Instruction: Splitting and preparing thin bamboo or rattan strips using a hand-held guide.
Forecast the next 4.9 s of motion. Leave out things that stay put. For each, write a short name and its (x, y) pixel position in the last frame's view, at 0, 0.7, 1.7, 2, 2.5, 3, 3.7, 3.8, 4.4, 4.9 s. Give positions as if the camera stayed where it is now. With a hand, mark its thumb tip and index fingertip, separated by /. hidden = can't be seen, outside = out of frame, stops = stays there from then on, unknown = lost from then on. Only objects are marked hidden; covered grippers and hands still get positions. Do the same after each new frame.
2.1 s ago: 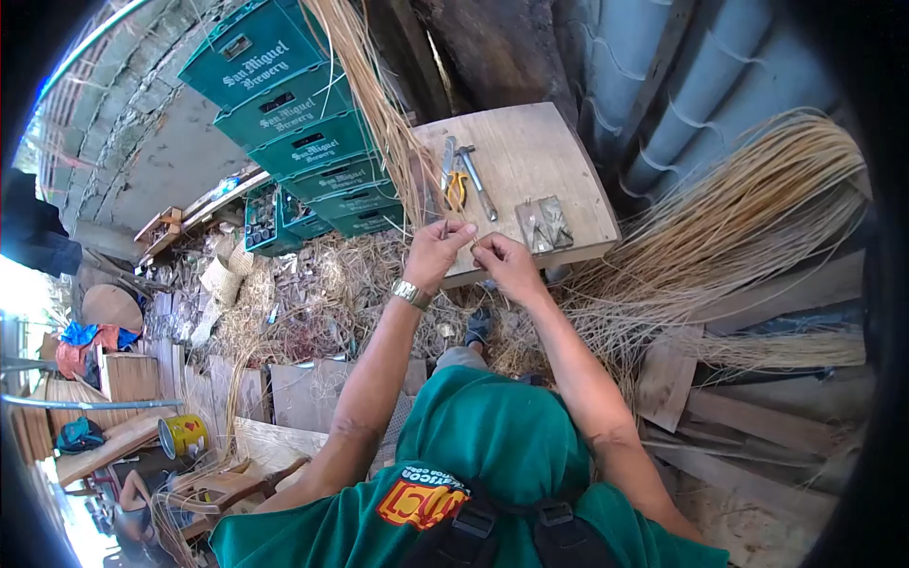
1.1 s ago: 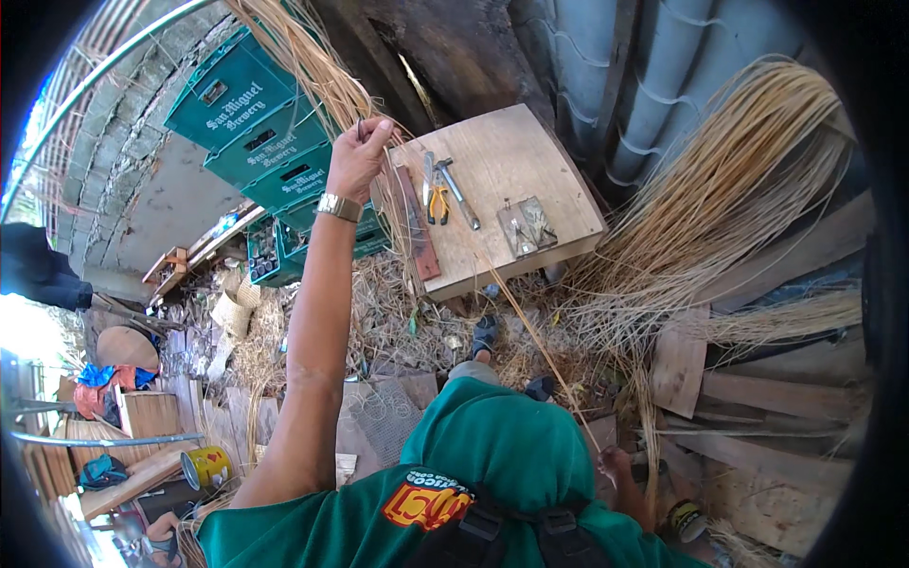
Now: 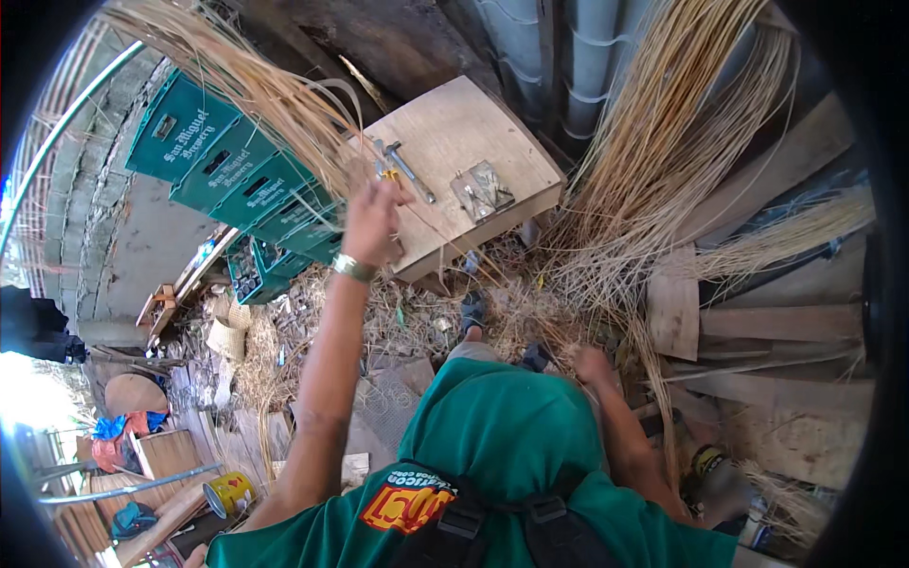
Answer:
thin rattan strip: (476, 273) (533, 378) (529, 350) (598, 373) (574, 353) (586, 349) (591, 346) (535, 248) (395, 39) (447, 162)
left hand: (383, 188)/(392, 193) (475, 249)/(487, 258) (468, 282)/(476, 285) (553, 316)/(558, 320) (568, 231)/(564, 221) (555, 339)/(547, 343) (573, 330)/(568, 328) (576, 307)/(572, 304) outside (438, 212)/(448, 225)
right hand: (569, 354)/(574, 355) (654, 523)/(659, 522) (644, 491)/(648, 489) (626, 406)/(628, 409) (648, 427)/(648, 425) (624, 367)/(624, 366) (620, 344)/(615, 334) (613, 356)/(603, 351) (541, 261)/(537, 271) (451, 240)/(447, 248)

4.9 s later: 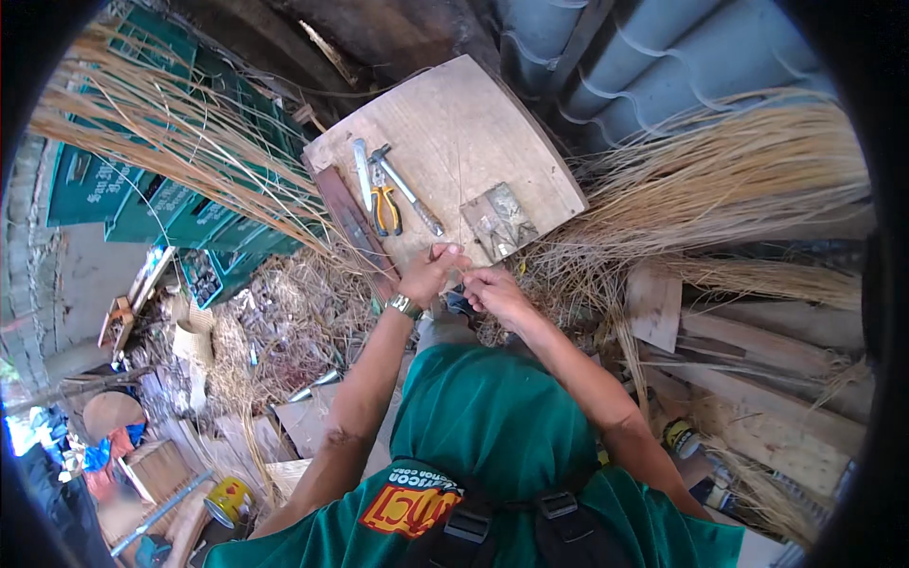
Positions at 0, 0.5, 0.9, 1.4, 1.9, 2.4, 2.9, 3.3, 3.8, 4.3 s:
thin rattan strip: (459, 177) (465, 276) (473, 241) (464, 207) (464, 194) (464, 188) (438, 155) (447, 162) (452, 168) (515, 295)
small metal knife: hidden hidden hidden (442, 304) (436, 170) (439, 189) (446, 186) (461, 219) (474, 223) (469, 221)
left hand: (451, 244)/(459, 256) (433, 251)/(424, 259) (459, 245)/(461, 246) (459, 240)/(462, 249) (466, 172)/(457, 181) (465, 187)/(463, 183) (461, 189)/(456, 192) (459, 224)/(458, 235) (474, 226)/(463, 239) (471, 225)/(460, 236)
right hand: (466, 277)/(460, 285) (511, 251)/(510, 254) (508, 252)/(508, 252) (506, 246)/(508, 245) (507, 249)/(507, 249) (505, 250)/(506, 249) (505, 254)/(507, 256) (504, 258)/(507, 260) (512, 269)/(513, 273) (603, 436)/(608, 431)

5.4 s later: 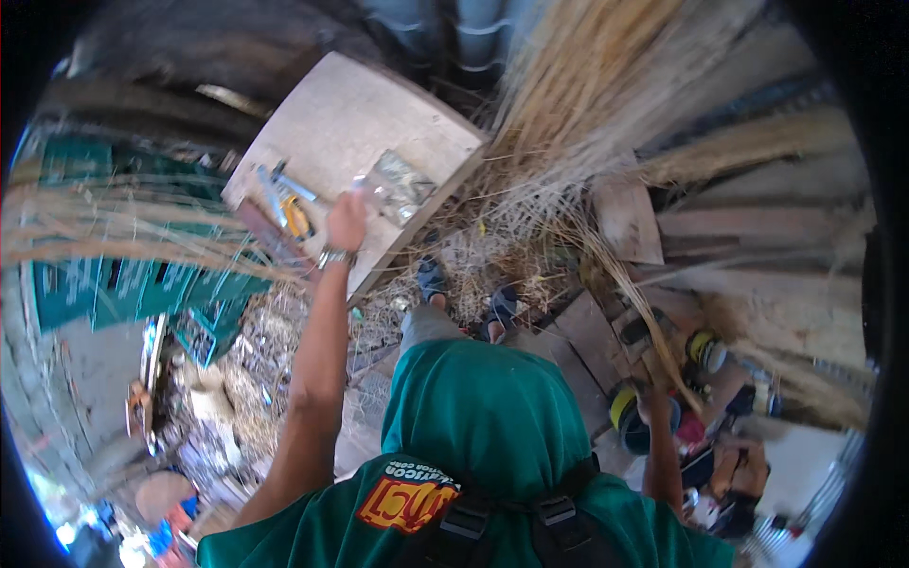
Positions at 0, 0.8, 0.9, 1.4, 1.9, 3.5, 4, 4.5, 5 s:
thin rattan strip: (533, 305) (296, 38) (297, 32) (319, 122) (318, 124) (358, 136) (466, 233) (528, 295) (479, 280)
small metal knife: (355, 187) (267, 91) (272, 112) (364, 158) (377, 164) (397, 182) (387, 185) (396, 182) (272, 151)
left hand: (355, 194)/(352, 209) (280, 83)/(287, 92) (290, 104)/(286, 123) (379, 163)/(374, 167) (387, 173)/(376, 170) (395, 186)/(392, 182) (386, 190)/(387, 183) (392, 192)/(390, 184) (479, 282)/(474, 263)
right hand: (635, 392)/(643, 393) (449, 197)/(449, 196) (441, 192)/(442, 191) (442, 193)/(442, 188) (443, 201)/(444, 198) (464, 228)/(468, 227) (510, 285)/(522, 254) (592, 343)/(595, 344) (498, 294)/(496, 289)

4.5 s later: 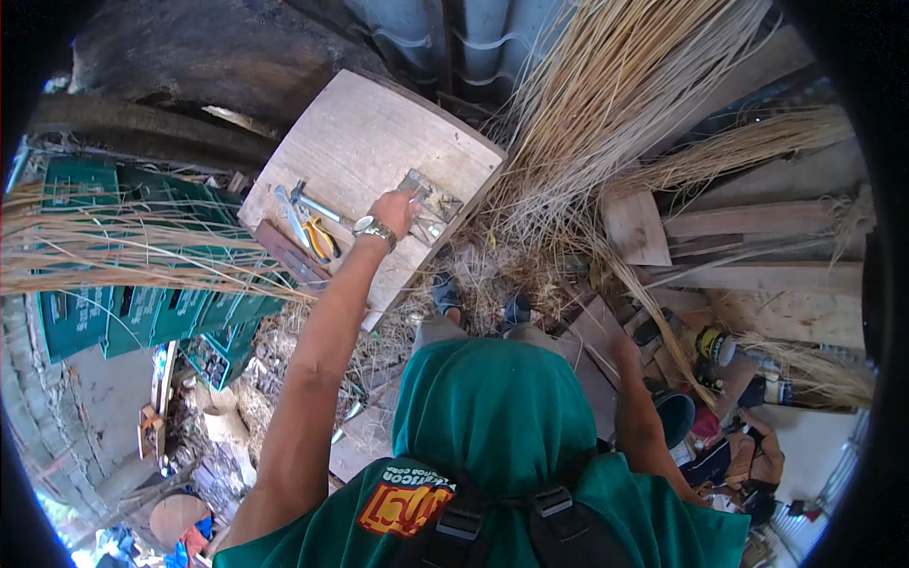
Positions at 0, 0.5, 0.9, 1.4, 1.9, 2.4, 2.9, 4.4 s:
thin rattan strip: (547, 301) (514, 293) (651, 2) hidden (615, 209) (563, 244) hidden hidden
small metal knife: (418, 197) (295, 170) (145, 157) (211, 195) hidden hidden hidden hidden
left hand: (414, 207)/(411, 200) (517, 296)/(509, 277) (157, 143)/(168, 140) (247, 184)/(250, 175) (545, 280)/(537, 290) (511, 313)/(507, 309) (372, 245)/(376, 253) (415, 6)/(408, 5)
right hand: (611, 344)/(615, 345) (532, 305)/(527, 300) (846, 204)/(843, 191) unknown

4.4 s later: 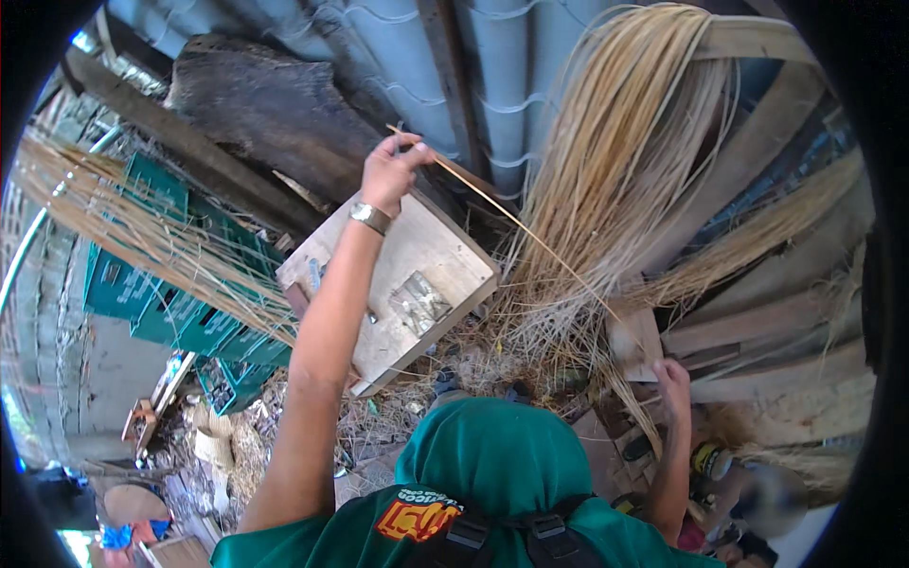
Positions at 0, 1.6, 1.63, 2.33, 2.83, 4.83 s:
thin rattan strip: (523, 227) (414, 310) (415, 310) (418, 318) (468, 360) (537, 420)
small metal knife: hidden (382, 291) (383, 291) (403, 316) (407, 318) (394, 323)
left hand: (424, 146)/(421, 143) (402, 292)/(398, 287) (402, 292)/(398, 288) (401, 321)/(401, 324) (406, 321)/(401, 322) (401, 326)/(391, 316)
right hand: (657, 365)/(654, 373) (440, 335)/(443, 332) (440, 336)/(442, 332) (443, 340)/(444, 339) (519, 407)/(524, 410) (650, 554)/(653, 550)

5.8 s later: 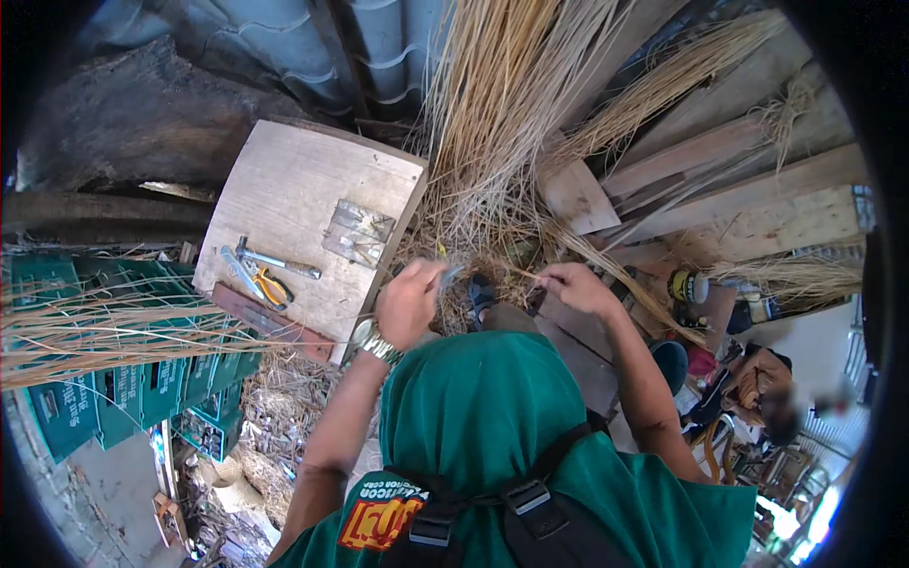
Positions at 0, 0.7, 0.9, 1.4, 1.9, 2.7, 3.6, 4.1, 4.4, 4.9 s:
thin rattan strip: (508, 268) (592, 73) hidden (514, 71) (440, 212) hidden hidden hidden hidden hidden
thin rattan strip: hidden hidden hidden hidden hidden hidden (254, 319) (231, 305) (357, 300) (468, 295)
small metal knife: (446, 275) (86, 269) (108, 309) hidden hidden (381, 344) (284, 381) (297, 328) (246, 318) (355, 327)
left hand: (446, 280)/(444, 268) (91, 250)/(90, 239) (128, 310)/(122, 291) (471, 281)/(467, 282) (438, 320)/(430, 329) (392, 337)/(384, 340) (290, 371)/(295, 372) (305, 327)/(303, 325) (258, 311)/(259, 305) (367, 313)/(374, 324)
right hand: (546, 280)/(543, 282) (778, 132)/(774, 126) unknown

